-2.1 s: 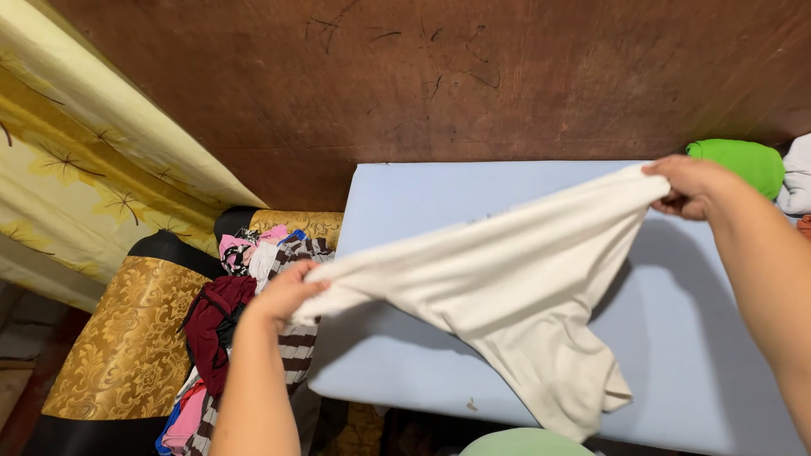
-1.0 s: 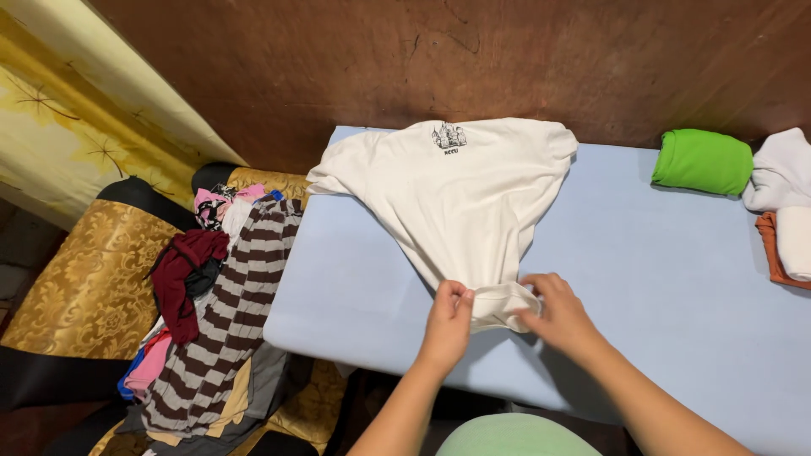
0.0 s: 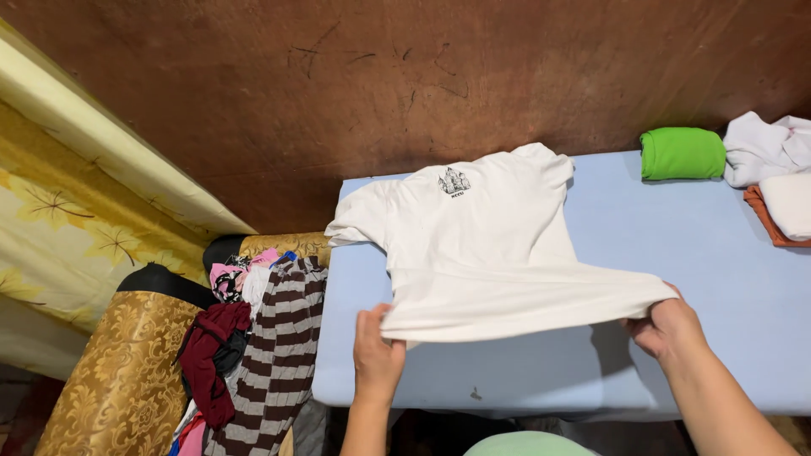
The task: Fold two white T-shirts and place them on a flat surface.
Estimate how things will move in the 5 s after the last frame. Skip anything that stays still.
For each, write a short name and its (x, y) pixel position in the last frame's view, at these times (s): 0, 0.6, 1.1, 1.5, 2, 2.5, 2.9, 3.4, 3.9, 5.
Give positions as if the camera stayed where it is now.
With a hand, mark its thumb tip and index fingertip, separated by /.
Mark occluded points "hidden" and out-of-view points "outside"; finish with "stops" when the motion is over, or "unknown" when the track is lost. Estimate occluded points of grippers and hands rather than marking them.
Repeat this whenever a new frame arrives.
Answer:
white printed T-shirt: (479, 251) (482, 299) (487, 317) (482, 303) (476, 316) (483, 304) (482, 309) (482, 328) (471, 318) (484, 302)
left hand: (380, 330)/(371, 308) (374, 419)/(378, 406) (366, 455)/(363, 455) (343, 350)/(345, 346) (342, 238)/(353, 241) (299, 247)/(309, 248) (357, 333)/(352, 345) (354, 385)/(347, 402) (399, 327)/(403, 313) (424, 211)/(422, 211)
right hand: (649, 288)/(646, 273) (672, 368)/(656, 343) (664, 455)/(665, 435) (636, 311)/(632, 313) (592, 207)/(587, 212) (665, 198)/(670, 199) (645, 284)/(646, 301) (618, 400)/(634, 413) (532, 325)/(530, 316) (505, 205)/(504, 200)

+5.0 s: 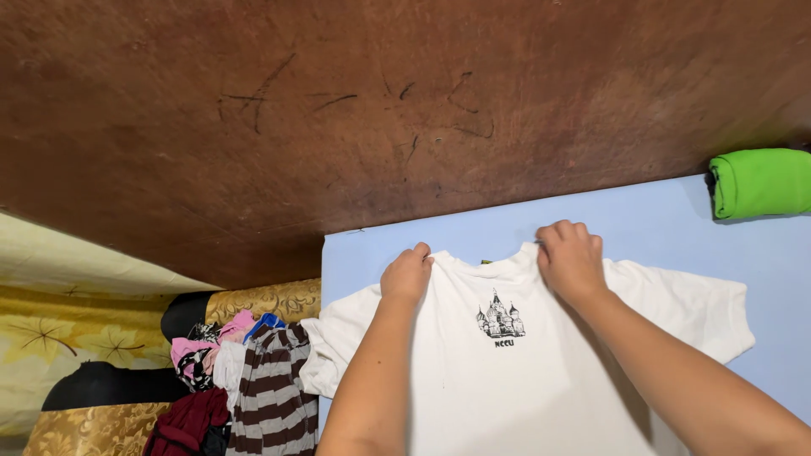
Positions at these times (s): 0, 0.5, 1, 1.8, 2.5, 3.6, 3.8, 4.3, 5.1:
white printed T-shirt: (520, 377) (533, 372) (536, 371) (527, 369) (514, 378) (529, 391) (527, 386) (516, 367) (520, 375)
left hand: (428, 260)/(424, 258) (376, 312)/(373, 297) (296, 329)/(291, 345) (334, 383)/(337, 390) (476, 381)/(456, 336) (506, 338)/(508, 326) (580, 311)/(589, 303) (613, 312)/(606, 275) (622, 311)/(608, 269)
right hand: (536, 253)/(534, 245) (425, 302)/(417, 278) (403, 305)/(408, 266) (404, 286)/(405, 262) (406, 220)/(392, 249) (688, 274)/(702, 255) (711, 287)/(729, 283) (749, 296)/(728, 305) (741, 362)/(747, 311)

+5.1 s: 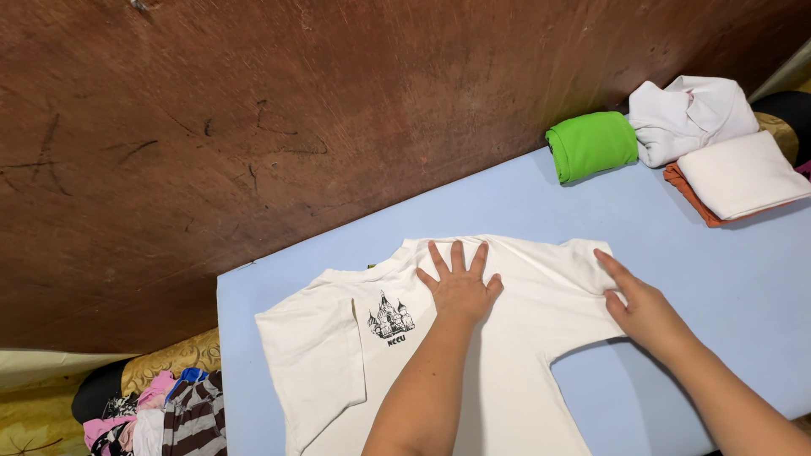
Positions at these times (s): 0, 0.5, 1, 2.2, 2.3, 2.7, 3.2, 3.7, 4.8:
white printed T-shirt: (431, 361) (429, 359) (428, 359) (423, 370) (420, 371) (417, 369) (426, 367) (415, 372) (433, 375)
left hand: (499, 278)/(483, 244) (498, 278)/(482, 245) (481, 265)/(479, 243) (432, 352)/(430, 339) (440, 364)/(443, 340) (450, 402)/(447, 396) (398, 312)/(392, 312) (454, 365)/(452, 347) (432, 338)/(433, 323)
right hand: (600, 297)/(593, 252) (578, 251)/(595, 239) (569, 268)/(585, 246) (461, 257)/(449, 250) (459, 255)/(457, 249) (459, 247)/(458, 242) (468, 238)/(467, 235) (472, 294)/(459, 285) (467, 255)/(462, 255)

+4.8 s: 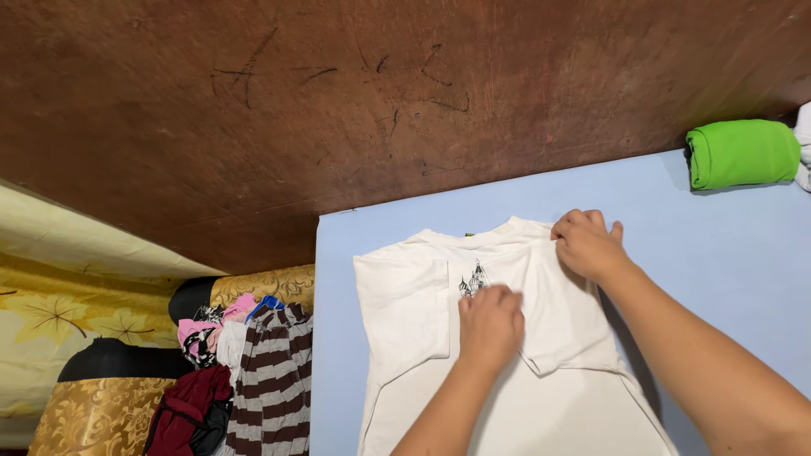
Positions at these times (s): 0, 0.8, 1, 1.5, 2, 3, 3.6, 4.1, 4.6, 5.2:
white printed T-shirt: (494, 352) (490, 357) (490, 357) (490, 357) (490, 357) (502, 365) (499, 358) (499, 358) (498, 360) (510, 399)
left hand: (517, 313)/(519, 300) (445, 358)/(447, 309) (423, 359)/(421, 326) (429, 360)/(430, 334) (449, 327)/(438, 287) (370, 439)/(360, 447) (427, 345)/(416, 308) (416, 298)/(419, 264) (375, 284)/(379, 272) (376, 399)/(380, 389)
right hand: (564, 241)/(556, 241) (538, 372)/(515, 329) (548, 373)/(522, 326) (536, 340)/(528, 315) (507, 303)/(515, 265) (671, 420)/(690, 421) (564, 337)/(567, 301) (544, 276)/(535, 241) (570, 264)/(567, 247) (614, 370)/(609, 353)

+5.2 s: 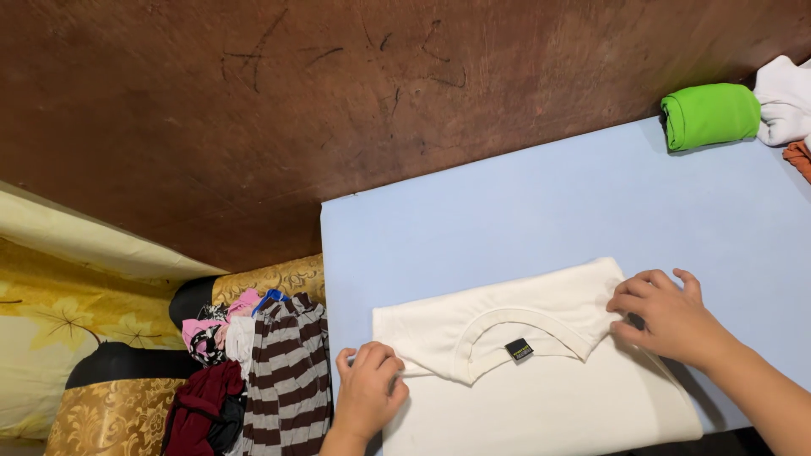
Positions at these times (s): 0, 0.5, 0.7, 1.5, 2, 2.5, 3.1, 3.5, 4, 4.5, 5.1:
white printed T-shirt: (522, 370) (522, 366) (531, 368) (492, 293) (493, 297) (497, 308) (495, 303) (493, 297) (483, 263) (483, 261) (508, 344)
left hand: (399, 378)/(402, 369) (451, 322)/(435, 291) (404, 325)/(388, 296) (368, 222)/(356, 215) (363, 274)/(343, 265) (391, 422)/(388, 419) (380, 454)/(390, 423) (371, 409)/(371, 398) (359, 287)/(359, 288) (382, 368)/(382, 348) (378, 450)/(381, 441)
right hand: (620, 327)/(613, 313) (542, 300)/(537, 263) (591, 284)/(599, 256) (548, 178)/(561, 151) (575, 204)/(584, 199) (644, 369)/(662, 368) (689, 401)/(669, 381) (681, 338)/(667, 325) (595, 230)/(598, 233) (615, 320)/(602, 296) (683, 373)/(669, 360)

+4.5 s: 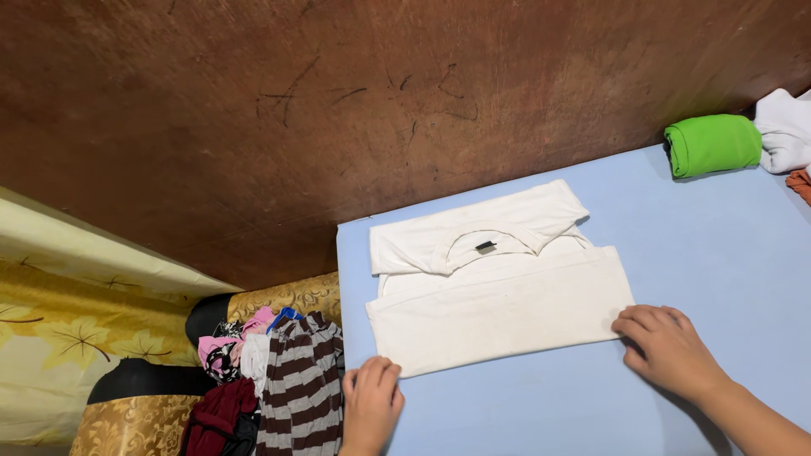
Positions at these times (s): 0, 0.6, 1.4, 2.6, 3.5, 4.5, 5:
white printed T-shirt: (494, 281) (518, 370) (508, 332) (518, 309) (555, 292) (560, 289) (539, 300)
left hand: (395, 389)/(396, 369) outside (369, 320)/(369, 317) (415, 351)/(390, 356) (516, 302)/(505, 276) (525, 316)/(512, 278) (495, 332)/(481, 298)
right hand: (630, 345)/(617, 320) (702, 402)/(686, 388) (613, 267)/(611, 263) (540, 317)/(532, 286) (540, 286)/(499, 274) (509, 303)/(512, 275) (592, 280)/(630, 258)

